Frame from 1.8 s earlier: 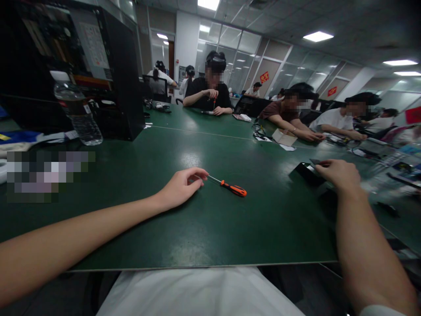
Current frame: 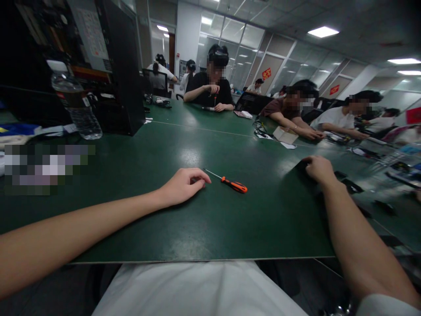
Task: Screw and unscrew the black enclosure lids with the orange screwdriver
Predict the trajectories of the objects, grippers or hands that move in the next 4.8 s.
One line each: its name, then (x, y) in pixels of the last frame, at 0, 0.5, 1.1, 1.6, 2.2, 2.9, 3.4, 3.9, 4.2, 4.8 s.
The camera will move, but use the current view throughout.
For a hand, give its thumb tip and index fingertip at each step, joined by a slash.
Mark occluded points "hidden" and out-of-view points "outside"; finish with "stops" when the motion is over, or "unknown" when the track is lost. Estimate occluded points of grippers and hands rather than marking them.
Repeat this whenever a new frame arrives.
orange and black screwdriver: (230, 183) (230, 183) (230, 183) (230, 183) (235, 161) (240, 150) (237, 151) stops
black enclosure box: (330, 200) (330, 200) (305, 197) (208, 203) (214, 186) stops
black enclosure lid: hidden hidden (306, 194) (215, 199) (213, 183) stops
left hand: (204, 182)/(210, 184) (205, 182)/(210, 185) (207, 182)/(212, 183) (217, 217)/(227, 194) (217, 190)/(216, 180) (218, 188)/(217, 178) (218, 188)/(218, 179) (216, 189)/(218, 177) (213, 192)/(215, 175) (213, 192)/(215, 179)

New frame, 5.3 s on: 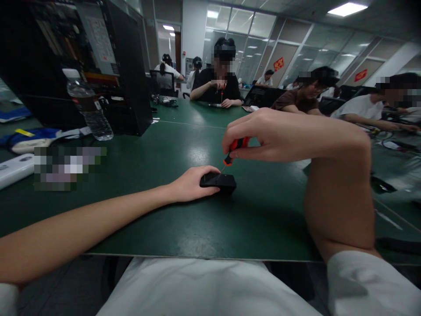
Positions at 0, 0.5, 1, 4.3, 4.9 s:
orange and black screwdriver: (232, 154) (232, 156) (227, 157) (246, 161) (237, 184)
black enclosure box: (218, 183) (219, 184) (219, 184) (210, 180) (208, 179)
black enclosure lid: (218, 180) (219, 181) (221, 180) (210, 176) (209, 176)
left hand: (219, 190)/(221, 175) (219, 190)/(224, 180) (218, 179)/(222, 185) (216, 184)/(214, 174) (216, 184)/(215, 174)
right hand: (234, 154)/(228, 160) (236, 157)/(227, 161) (225, 158)/(218, 153) (243, 162)/(243, 161) (234, 188)/(240, 192)

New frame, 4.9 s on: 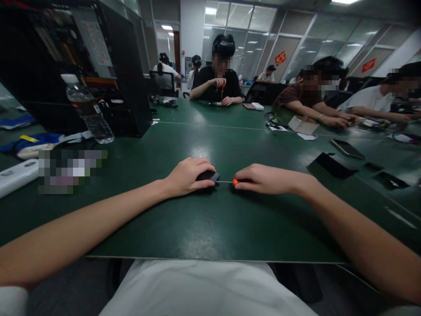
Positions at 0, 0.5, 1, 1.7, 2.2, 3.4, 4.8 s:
orange and black screwdriver: (237, 183) (231, 174) (230, 170) (226, 166) (231, 170) stops
black enclosure lid: (209, 176) (203, 171) (209, 171) (212, 173) (214, 174) (201, 153) (231, 176)
left hand: (216, 184)/(215, 173) (199, 178)/(202, 166) (206, 180)/(207, 169) (209, 183)/(211, 170) (210, 179)/(211, 168) (193, 163)/(198, 150) (213, 175)/(220, 174)
right hand: (235, 188)/(241, 191) (228, 179)/(229, 177) (230, 174)/(226, 167) (230, 173)/(223, 170) (234, 175)/(227, 170) (210, 189)/(208, 171) (310, 161)/(295, 154)

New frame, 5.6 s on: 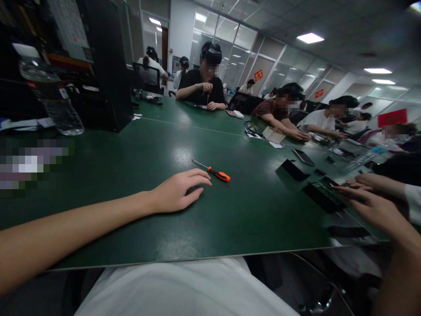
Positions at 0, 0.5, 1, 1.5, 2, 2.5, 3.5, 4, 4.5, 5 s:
orange and black screwdriver: (215, 172) (215, 172) (215, 172) (215, 172) (215, 172) (215, 172) (215, 172) (215, 172) (214, 203) (221, 205)
black enclosure box: (293, 171) (293, 171) (293, 171) (293, 171) (293, 171) (293, 171) (293, 170) (229, 157) (200, 184) (198, 186)
left hand: (202, 190)/(212, 188) (201, 191)/(213, 187) (201, 191)/(214, 185) (201, 190)/(214, 185) (201, 188)/(210, 187) (201, 187)/(209, 188) (202, 186)/(208, 188) (197, 178)/(203, 169) (199, 191)/(203, 176) (198, 190)/(201, 179)

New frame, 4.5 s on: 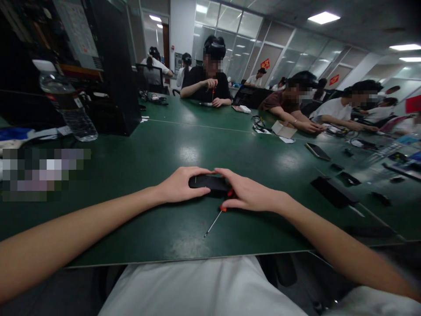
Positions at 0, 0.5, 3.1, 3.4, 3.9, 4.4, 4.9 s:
orange and black screwdriver: (226, 204) (232, 205) (232, 151) (234, 153) (233, 151) (234, 147) (234, 146)
right hand: (222, 208)/(211, 172) (235, 208)/(231, 195) (234, 143)/(232, 143) (237, 145)/(235, 145) (237, 144)/(234, 143) (236, 137)/(235, 139) (234, 136)/(237, 140)

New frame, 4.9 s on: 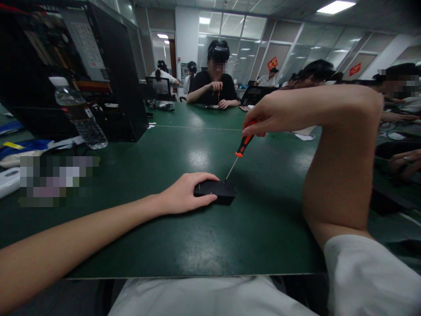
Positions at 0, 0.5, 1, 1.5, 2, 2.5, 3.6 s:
orange and black screwdriver: (243, 145) (240, 150) (237, 152) (227, 163) (225, 161) (222, 157) (225, 162)
left hand: (216, 198)/(220, 183) (217, 198)/(220, 183) (216, 199)/(220, 183) (216, 201)/(220, 184) (219, 199)/(225, 185) (217, 185)/(221, 193) (218, 188)/(222, 194)
right hand: (242, 132)/(246, 138) (242, 153)/(235, 153) (237, 153)/(227, 153) (230, 165)/(223, 172) (229, 165)/(218, 169) (224, 148)/(223, 155) (222, 162)/(217, 159)

